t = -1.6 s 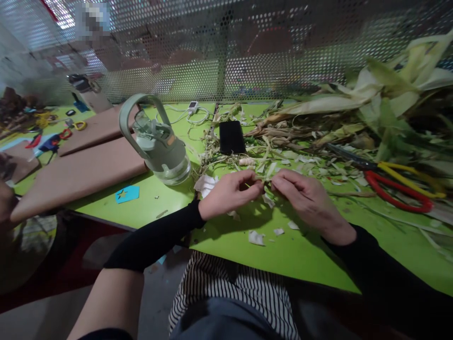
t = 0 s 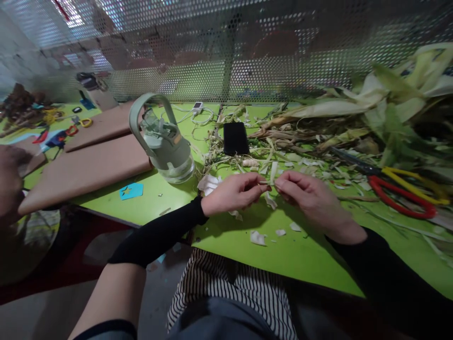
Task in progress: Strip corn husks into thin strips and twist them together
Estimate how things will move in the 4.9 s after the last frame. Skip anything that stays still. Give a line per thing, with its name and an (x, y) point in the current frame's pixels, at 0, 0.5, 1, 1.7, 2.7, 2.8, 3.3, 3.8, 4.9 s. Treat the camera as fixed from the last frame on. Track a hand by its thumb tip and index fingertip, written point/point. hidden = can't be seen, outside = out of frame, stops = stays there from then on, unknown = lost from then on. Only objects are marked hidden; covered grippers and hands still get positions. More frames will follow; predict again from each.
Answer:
left hand: (274, 187)/(262, 192) (265, 187)/(264, 181) (263, 192)/(262, 189) (272, 199)/(260, 196) (271, 187)/(259, 197) (273, 186)/(258, 197) (279, 184)/(264, 196) (274, 189)/(270, 184) (265, 184)/(266, 179)
right hand: (268, 178)/(281, 194) (264, 185)/(267, 195) (266, 190)/(273, 204) (269, 177)/(288, 197) (268, 183)/(277, 197) (268, 182)/(278, 197) (276, 174)/(290, 195) (277, 171)/(286, 192) (268, 187)/(266, 193)

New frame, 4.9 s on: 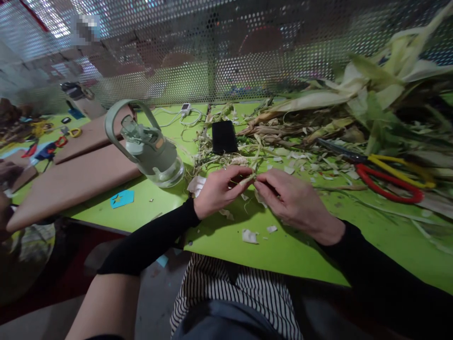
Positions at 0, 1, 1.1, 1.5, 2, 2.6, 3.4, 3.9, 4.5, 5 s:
thin twisted corn husk strip: (253, 178) (256, 178) (254, 176) (251, 177) (253, 182) (255, 189) (254, 182) (253, 185) (258, 190) (255, 181)
left hand: (252, 180)/(253, 175) (255, 178)/(252, 168) (253, 177)/(249, 173) (251, 180)/(246, 184) (252, 183)/(246, 192) (258, 190)/(241, 195) (256, 182)/(256, 174) (263, 188)/(258, 183) (257, 195)/(252, 192) (253, 183)/(255, 179)
right hand: (254, 183)/(254, 190) (255, 174)/(259, 188) (255, 177)/(259, 187) (250, 184)/(246, 171) (251, 186)/(248, 181) (258, 189)/(261, 192) (256, 179)/(260, 187) (255, 182)/(256, 189) (255, 181)/(268, 198) (267, 163)/(265, 175)

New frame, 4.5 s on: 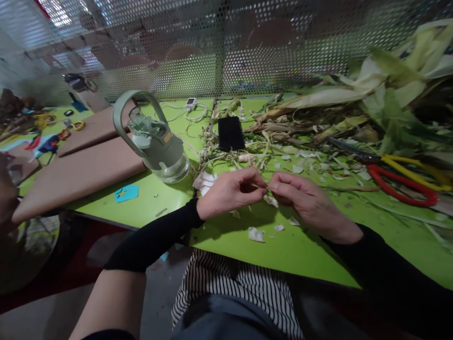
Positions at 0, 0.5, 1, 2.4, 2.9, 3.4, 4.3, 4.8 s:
thin twisted corn husk strip: (268, 189) (264, 180) (260, 185) (267, 178) (265, 187) (271, 184) (266, 176) (266, 184)
left hand: (266, 193)/(261, 191) (262, 181)/(264, 178) (260, 181)/(253, 184) (272, 186)/(272, 176) (261, 194)/(265, 188) (273, 196)/(271, 189) (264, 179)/(266, 174) (273, 181)/(257, 189)
right hand: (265, 179)/(278, 197) (278, 161)/(275, 173) (259, 183)/(268, 196) (266, 182)/(268, 192) (266, 190)/(272, 202) (266, 173)/(286, 191) (268, 172)/(277, 189) (263, 177)/(271, 190)

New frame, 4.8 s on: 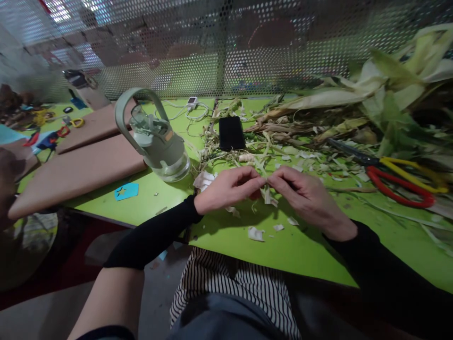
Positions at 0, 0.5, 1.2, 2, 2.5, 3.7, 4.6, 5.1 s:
thin twisted corn husk strip: (267, 183) (274, 183) (266, 183) (276, 196) (272, 187) (262, 179) stops
left hand: (274, 181)/(258, 188) (274, 182)/(259, 190) (268, 191)/(265, 184) (273, 204)/(273, 200) (273, 189)/(273, 190) (261, 180)/(262, 177) (261, 176)/(255, 180) (260, 181)/(258, 184)
right hand: (264, 176)/(272, 190) (275, 171)/(282, 190) (263, 182)/(277, 200) (271, 174)/(285, 192) (268, 173)/(280, 187) (263, 177)/(265, 182) (259, 179)/(266, 189) (257, 184)/(257, 175)

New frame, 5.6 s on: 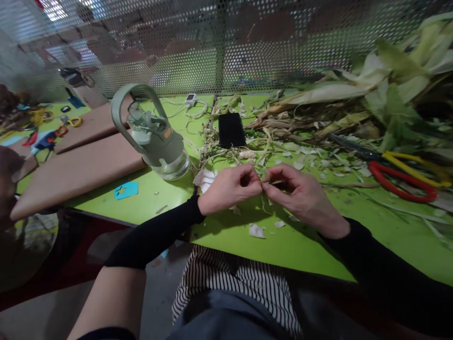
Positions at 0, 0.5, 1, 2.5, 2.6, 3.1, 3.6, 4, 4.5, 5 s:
thin twisted corn husk strip: (262, 180) (263, 174) (264, 178) (264, 185) (265, 187) (264, 170) (263, 181) (271, 191) outside (245, 170)
left hand: (258, 186)/(253, 186) (262, 180)/(263, 170) (265, 182)/(265, 176) (261, 190)/(263, 187) (260, 191)/(262, 188) (262, 174)/(264, 167) (271, 190)/(264, 181) (285, 197)/(261, 189) outside (245, 171)/(234, 180)
right hand: (258, 185)/(261, 183) (265, 177)/(262, 167) (262, 183)/(278, 179) (263, 185)/(272, 197) (262, 185)/(273, 198) (264, 169)/(263, 167) (263, 175)/(270, 188) (271, 194)/(284, 208) (340, 330)/outside (279, 168)/(278, 177)

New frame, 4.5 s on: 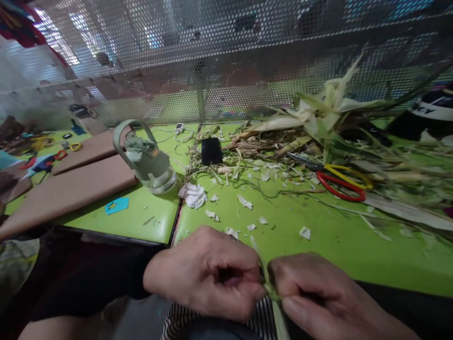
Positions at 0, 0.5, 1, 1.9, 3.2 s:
thin twisted corn husk strip: (271, 290) (219, 180) (213, 174) (263, 164) (264, 176)
left hand: (257, 293)/(235, 292) (218, 181)/(212, 190) (209, 174)/(206, 178) (257, 170)/(262, 166) (267, 179)/(254, 185)
right hand: (270, 282)/(301, 304) (245, 178)/(247, 186) (253, 159)/(255, 162) (271, 166)/(265, 166) (263, 173)/(262, 178)

